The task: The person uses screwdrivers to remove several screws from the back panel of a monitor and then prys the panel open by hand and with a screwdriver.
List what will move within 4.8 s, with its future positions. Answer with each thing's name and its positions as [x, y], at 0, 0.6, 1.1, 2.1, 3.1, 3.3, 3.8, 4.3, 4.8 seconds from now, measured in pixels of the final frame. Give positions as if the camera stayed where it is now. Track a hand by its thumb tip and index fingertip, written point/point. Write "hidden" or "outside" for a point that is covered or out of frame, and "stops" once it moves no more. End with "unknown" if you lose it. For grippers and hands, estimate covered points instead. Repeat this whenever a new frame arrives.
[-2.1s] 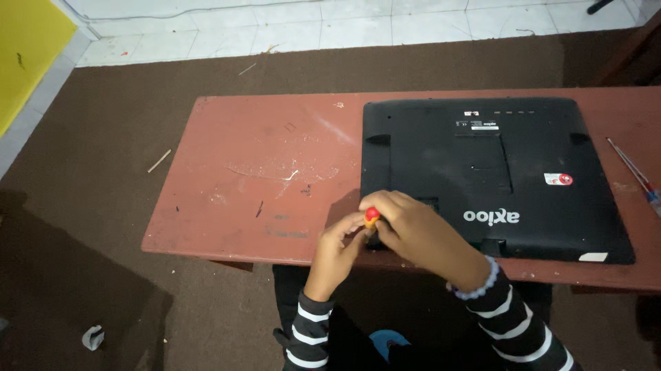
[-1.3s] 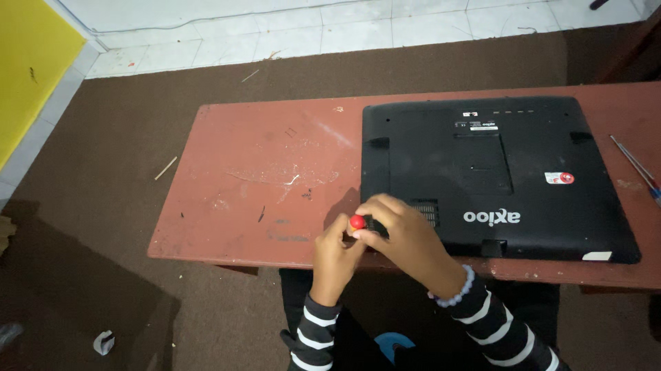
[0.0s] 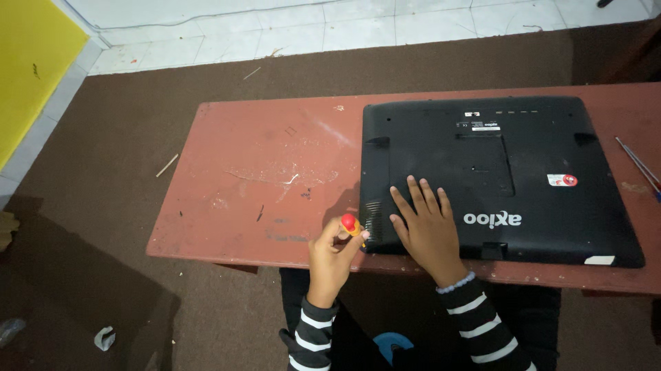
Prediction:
left hand: [368, 234]/[359, 224] [361, 234]/[352, 224] [363, 236]/[354, 225] [360, 232]/[350, 223] [374, 228]/[340, 199] [371, 228]/[367, 200] [370, 235]/[373, 211] [363, 232]/[361, 219] [364, 231]/[361, 219]

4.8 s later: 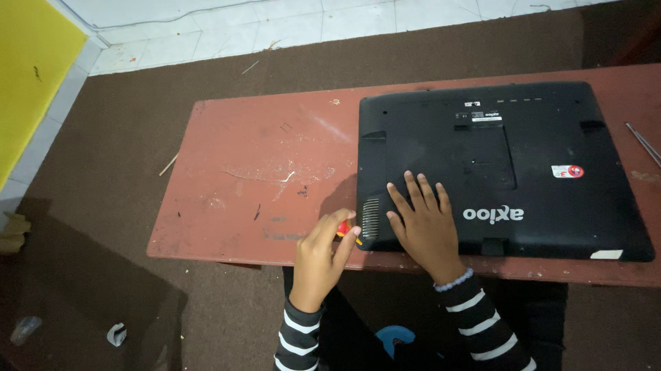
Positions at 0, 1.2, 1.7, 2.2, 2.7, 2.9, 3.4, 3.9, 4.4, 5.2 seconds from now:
yellow screwdriver with red cap: [348, 232] [356, 229] [356, 229] [353, 232] [356, 238] [340, 240] [337, 240] [337, 238] [338, 238] [353, 225]
left hand: [356, 230]/[353, 217] [366, 230]/[365, 206] [369, 229]/[372, 207] [373, 232]/[361, 217] [369, 241]/[366, 224] [350, 231]/[342, 228] [345, 229]/[338, 227] [346, 228]/[338, 226] [348, 227]/[340, 225] [365, 223]/[367, 204]

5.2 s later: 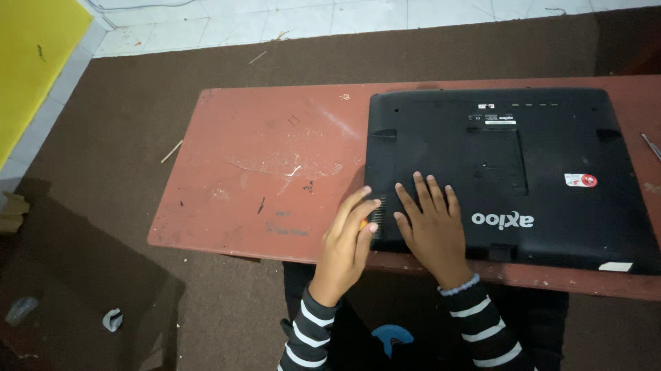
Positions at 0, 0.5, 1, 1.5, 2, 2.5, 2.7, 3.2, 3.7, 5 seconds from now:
yellow screwdriver with red cap: [364, 225] [365, 229] [362, 233] [364, 232] [360, 238] [364, 233] [361, 230] [355, 223] [353, 223] [322, 207]
left hand: [376, 223]/[379, 205] [380, 235]/[354, 198] [377, 243]/[375, 228] [381, 240]/[375, 226] [367, 248]/[365, 239] [366, 238]/[360, 238] [369, 245]/[370, 225] [364, 233]/[361, 227] [364, 231]/[362, 223] [330, 207]/[325, 203]
right hand: [395, 213]/[399, 188] [379, 232]/[376, 207] [363, 241]/[363, 233] [361, 237]/[357, 223] [347, 250]/[349, 223] [355, 250]/[364, 229] [372, 239]/[364, 236] [396, 202]/[399, 170] stops

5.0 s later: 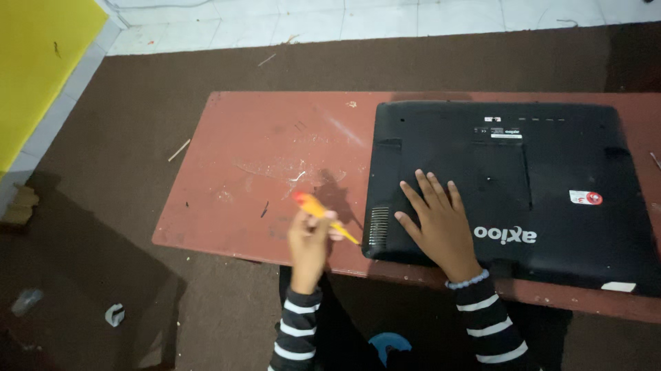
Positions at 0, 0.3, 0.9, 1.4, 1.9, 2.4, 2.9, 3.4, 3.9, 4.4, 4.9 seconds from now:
yellow screwdriver with red cap: [324, 215] [323, 219] [311, 221] [316, 218] [316, 217] [316, 216] [316, 216] [316, 217] [316, 217] [316, 216] [322, 227]
thin screwdriver with clear red handle: hidden hidden outside [591, 207] [412, 230] [405, 236] [396, 239] [382, 239] [370, 241] [395, 226] [434, 213]
left hand: [333, 216]/[328, 211] [320, 220]/[321, 215] [306, 216]/[308, 198] [311, 213]/[312, 193] [310, 211]/[312, 191] [312, 210]/[314, 191] [311, 210]/[313, 191] [312, 210]/[314, 191] [312, 210]/[314, 191] [312, 211]/[313, 191] [326, 225]/[314, 214]
right hand: [396, 211]/[402, 184] [434, 209]/[433, 192] outside [626, 216]/[630, 213] [434, 217]/[434, 223] [423, 231]/[425, 228] [414, 238]/[415, 238] [399, 242]/[400, 237] [381, 245]/[385, 235] [415, 218]/[409, 214] [465, 204]/[466, 196]

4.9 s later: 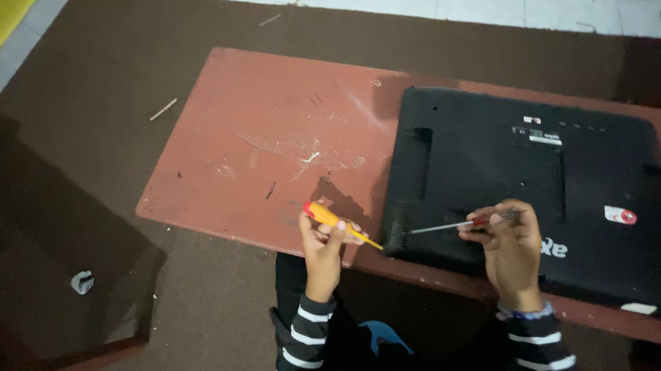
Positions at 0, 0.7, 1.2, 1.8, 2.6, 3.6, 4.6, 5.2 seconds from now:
yellow screwdriver with red cap: [337, 223] [343, 232] [362, 233] [390, 235] [338, 222] [336, 224] [282, 163] [279, 164]
thin screwdriver with clear red handle: [467, 223] [489, 217] [484, 219] [485, 221] [484, 218] [486, 217] [383, 146] [370, 133]
left hand: [343, 222]/[328, 207] [355, 236]/[332, 218] [402, 244]/[397, 220] [400, 242]/[404, 215] [325, 209]/[319, 197] [320, 211]/[313, 200] [257, 157]/[251, 149] [256, 159]/[250, 152]
right hand: [496, 214]/[497, 206] [512, 215]/[514, 206] [510, 217]/[513, 205] [511, 217]/[514, 207] [510, 216]/[513, 206] [511, 215]/[514, 205] [367, 140]/[362, 119] [330, 157]/[329, 156]

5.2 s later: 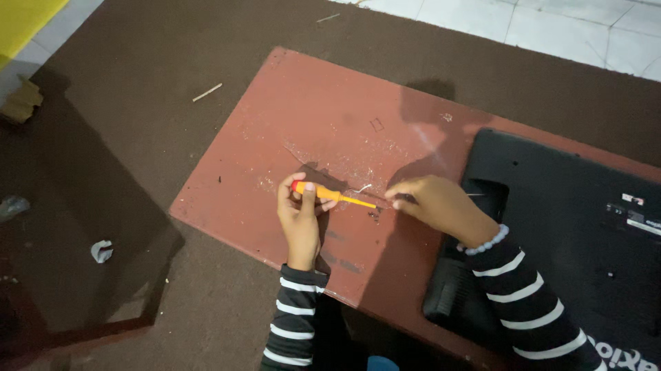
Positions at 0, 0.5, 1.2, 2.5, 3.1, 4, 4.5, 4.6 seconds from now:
yellow screwdriver with red cap: [330, 195] [326, 204] [322, 215] [502, 331] outside [572, 320] [578, 309] [593, 324]
thin screwdriver with clear red handle: [454, 195] [429, 213] [488, 198] outside outside outside hidden hidden
black Axioo monitor: [615, 285] [615, 285] [615, 285] outside [587, 258] [636, 265] [606, 259] [608, 258]
left hand: [307, 186]/[301, 176] [303, 185]/[298, 174] [312, 188]/[302, 170] [536, 363]/[505, 326] outside [573, 318]/[546, 292] [589, 316]/[558, 298] [615, 338]/[583, 320]
right hand: [392, 202]/[389, 198] [385, 256]/[393, 241] [435, 210]/[443, 207] outside outside outside/[618, 351] outside/[616, 353] outside/[621, 352]

